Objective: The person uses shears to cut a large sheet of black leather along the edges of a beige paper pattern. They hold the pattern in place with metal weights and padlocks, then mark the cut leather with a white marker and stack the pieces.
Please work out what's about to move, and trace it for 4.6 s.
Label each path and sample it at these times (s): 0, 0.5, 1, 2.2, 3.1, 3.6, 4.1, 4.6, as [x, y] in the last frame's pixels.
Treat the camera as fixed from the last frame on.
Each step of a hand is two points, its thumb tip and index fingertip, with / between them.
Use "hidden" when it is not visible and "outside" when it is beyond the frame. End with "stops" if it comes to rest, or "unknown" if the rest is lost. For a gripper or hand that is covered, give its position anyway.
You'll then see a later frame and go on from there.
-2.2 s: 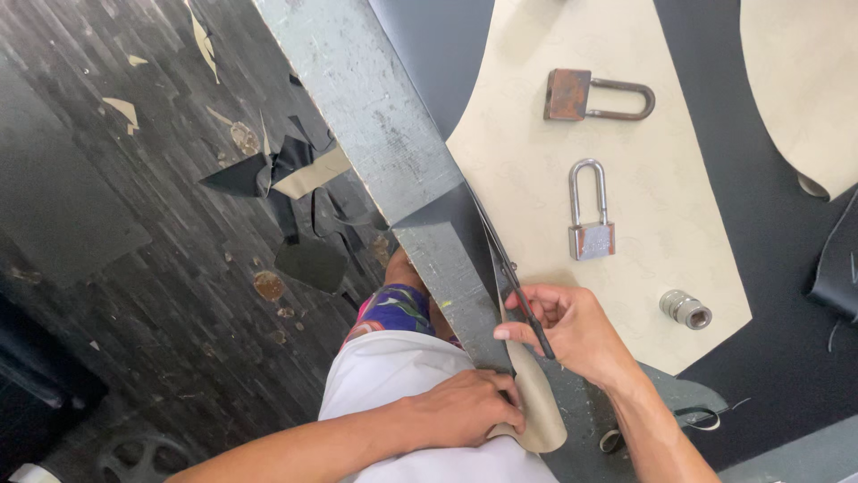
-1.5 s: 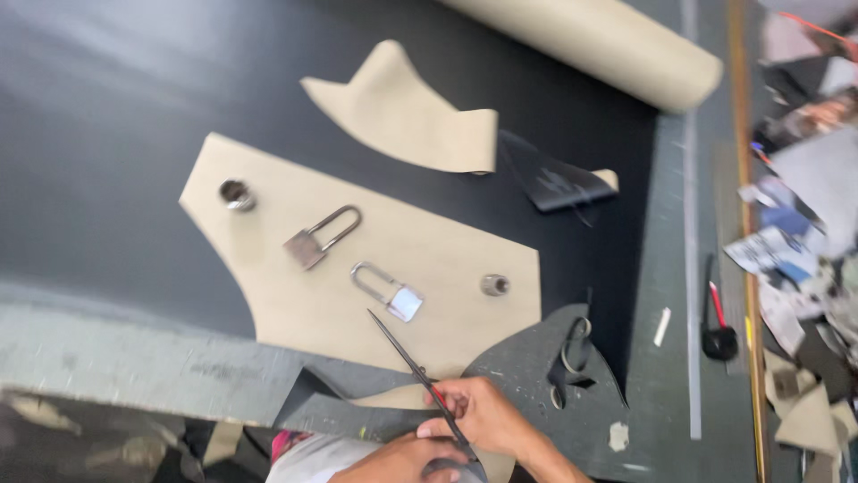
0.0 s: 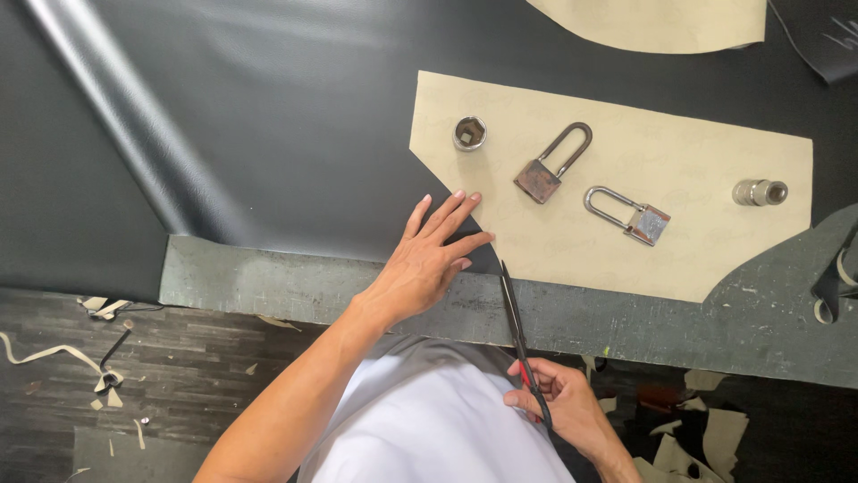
black shears with red handle: [517, 335] [520, 339] [523, 350] [534, 320] [524, 286] [515, 269] [501, 250] [489, 238]
left hand: [465, 264]/[490, 237] [464, 264]/[491, 236] [477, 276]/[505, 245] [476, 295]/[477, 221] [482, 294]/[454, 198] [423, 197]/[435, 160] [429, 243]/[432, 159] [428, 242]/[428, 156]
right hand: [505, 399]/[509, 380] [503, 395]/[512, 376] [504, 404]/[517, 390] [531, 380]/[538, 363] [528, 344]/[534, 324] [522, 327]/[525, 307] [511, 302]/[516, 287] [495, 289]/[500, 275]

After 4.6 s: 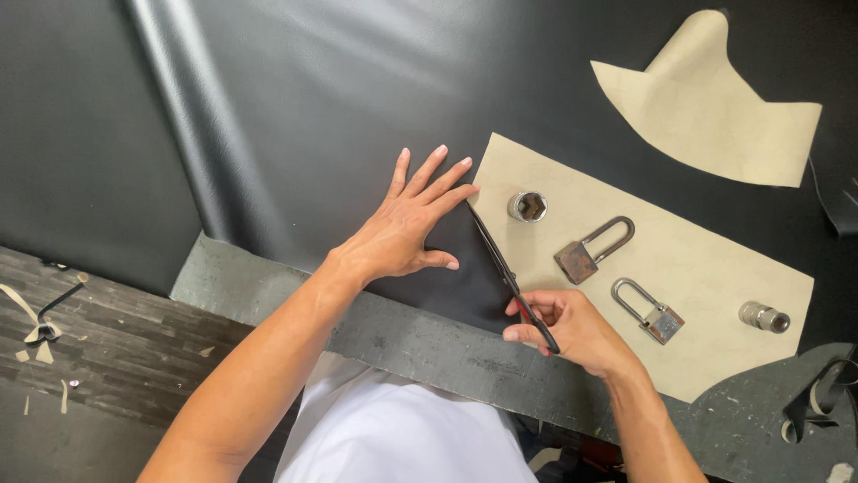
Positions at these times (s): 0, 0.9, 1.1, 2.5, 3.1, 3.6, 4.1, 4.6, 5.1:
black shears with red handle: [511, 280] [453, 280] [448, 277] [458, 243] [466, 226] [707, 358] [691, 440] [799, 404] [836, 364]
left hand: [451, 271]/[477, 188] [426, 216]/[462, 166] [425, 217]/[460, 164] [428, 219]/[458, 164] [430, 219]/[457, 164] [446, 197]/[448, 159] [765, 353]/[775, 312] [765, 332]/[777, 306] [750, 326]/[758, 309]
right hand: [506, 336]/[510, 318] [421, 320]/[425, 323] [413, 315]/[416, 319] [425, 271]/[429, 276] [432, 252]/[435, 260] [664, 393]/[664, 380] outside [811, 452]/[785, 439] outside/[827, 400]

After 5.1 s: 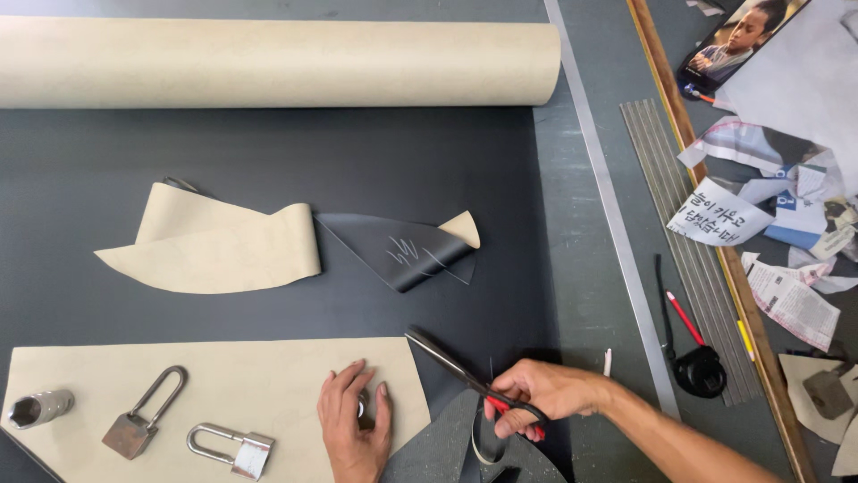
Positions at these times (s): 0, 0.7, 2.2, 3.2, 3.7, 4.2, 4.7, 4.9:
black shears with red handle: [476, 384] [487, 470] [465, 363] [464, 353] stops
right hand: [499, 434]/[497, 423] outside [496, 409]/[485, 396] [503, 398]/[489, 380] stops

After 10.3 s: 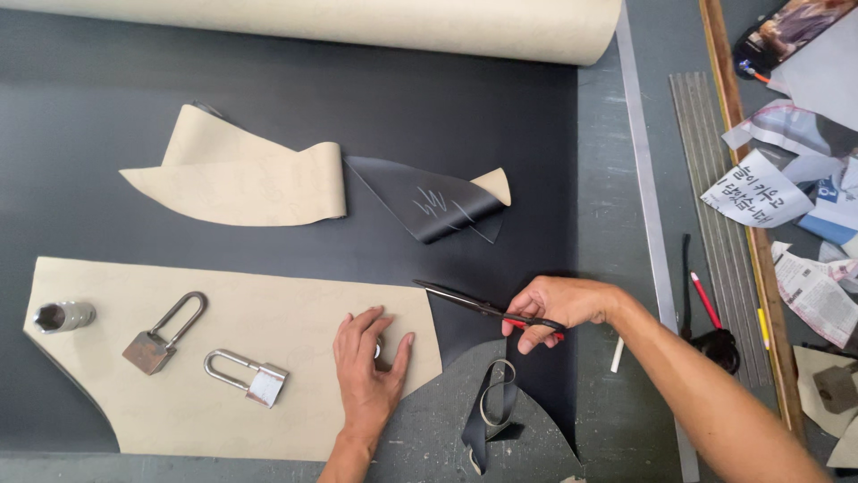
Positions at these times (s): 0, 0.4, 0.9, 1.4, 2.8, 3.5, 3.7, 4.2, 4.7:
black shears with red handle: [488, 309] [490, 308] [486, 308] [480, 306] [439, 304] [437, 295] [427, 293] [415, 296] [418, 301]
left hand: [408, 336]/[389, 317] [405, 346]/[384, 329] [404, 352]/[383, 335] [404, 351]/[383, 336] [407, 351]/[392, 333] [348, 350]/[331, 320] [342, 366]/[315, 318] [350, 372]/[322, 323] [333, 364]/[314, 322]
right hand: [522, 352]/[510, 338] [528, 344]/[510, 333] [519, 352]/[513, 327] [510, 350]/[507, 326] [470, 351]/[469, 322] [463, 342]/[461, 315] [453, 340]/[448, 314] [437, 341]/[432, 307] [446, 343]/[441, 319]

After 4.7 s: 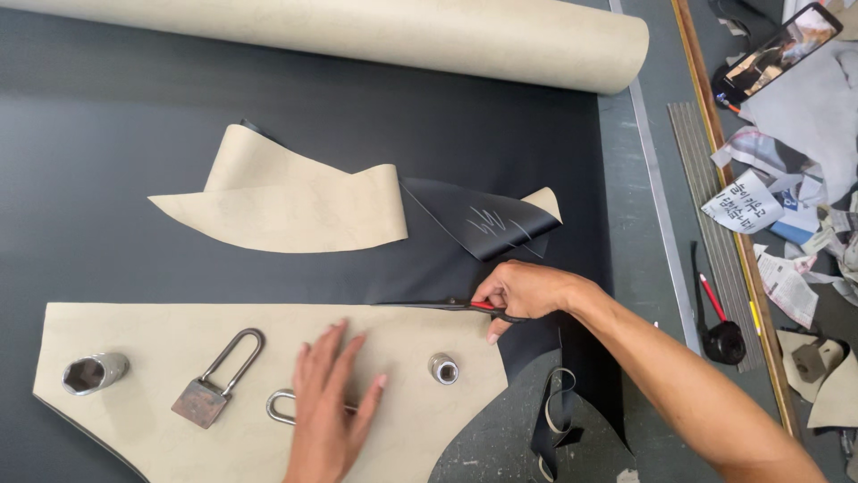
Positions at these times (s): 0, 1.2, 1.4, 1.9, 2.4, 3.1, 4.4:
left hand: [383, 380]/[358, 336] [331, 356]/[316, 322] stops

